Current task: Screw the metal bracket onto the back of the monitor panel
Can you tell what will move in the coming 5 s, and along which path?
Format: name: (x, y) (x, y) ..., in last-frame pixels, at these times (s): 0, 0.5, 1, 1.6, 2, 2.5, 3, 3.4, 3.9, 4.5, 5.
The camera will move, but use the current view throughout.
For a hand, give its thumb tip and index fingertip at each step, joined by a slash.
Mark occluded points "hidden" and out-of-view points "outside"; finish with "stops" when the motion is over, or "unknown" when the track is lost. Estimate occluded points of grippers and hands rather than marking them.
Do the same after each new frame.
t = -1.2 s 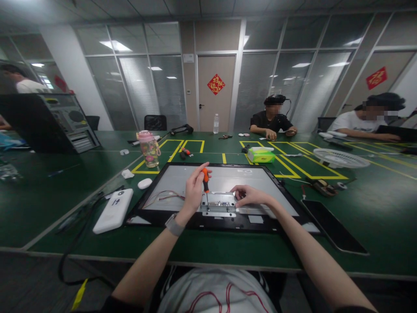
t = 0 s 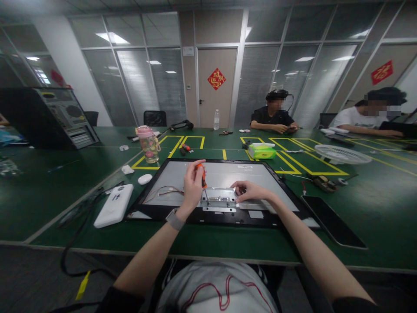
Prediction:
left hand: (202, 167)/(206, 163) (209, 174)/(212, 166) (212, 178)/(215, 165) (209, 175)/(214, 164) (203, 166)/(204, 163) (204, 172)/(206, 163) (203, 171)/(206, 161) (204, 172)/(207, 161) (205, 168)/(210, 164) (205, 167)/(210, 165) (198, 165)/(206, 163)

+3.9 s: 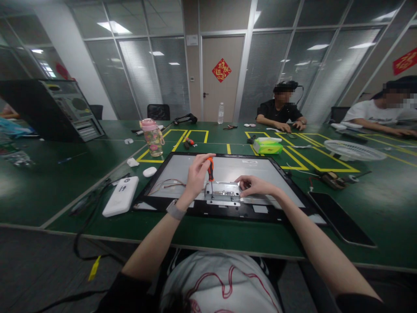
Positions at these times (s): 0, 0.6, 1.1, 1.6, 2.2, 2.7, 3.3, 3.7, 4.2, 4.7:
left hand: (210, 161)/(215, 158) (210, 161)/(215, 158) (203, 159)/(210, 157) (207, 159)/(210, 157) (205, 158)/(209, 157) (205, 159)/(209, 155) (222, 174)/(227, 167) (276, 229)/(273, 226) (279, 241)/(274, 236) (222, 162)/(228, 156)
right hand: (240, 197)/(234, 186) (240, 197)/(234, 186) (240, 197)/(234, 186) (240, 197)/(234, 185) (240, 197)/(234, 185) (238, 191)/(234, 183) (209, 172)/(205, 157) (214, 171)/(208, 162) (218, 168)/(214, 163) (218, 166)/(212, 159)

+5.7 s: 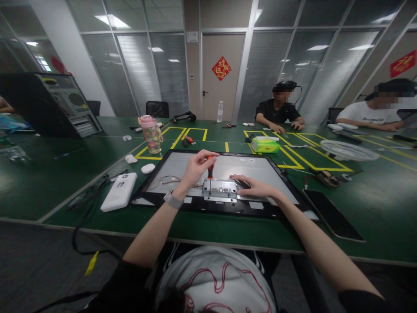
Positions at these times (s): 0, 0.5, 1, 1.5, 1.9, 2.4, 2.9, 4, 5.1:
left hand: (216, 158)/(218, 157) (212, 156)/(215, 155) (219, 162)/(217, 157) (209, 153)/(214, 152) (208, 152)/(214, 152) (212, 156)/(215, 154) (207, 154)/(214, 151) (212, 155)/(215, 154) (212, 156)/(214, 152)

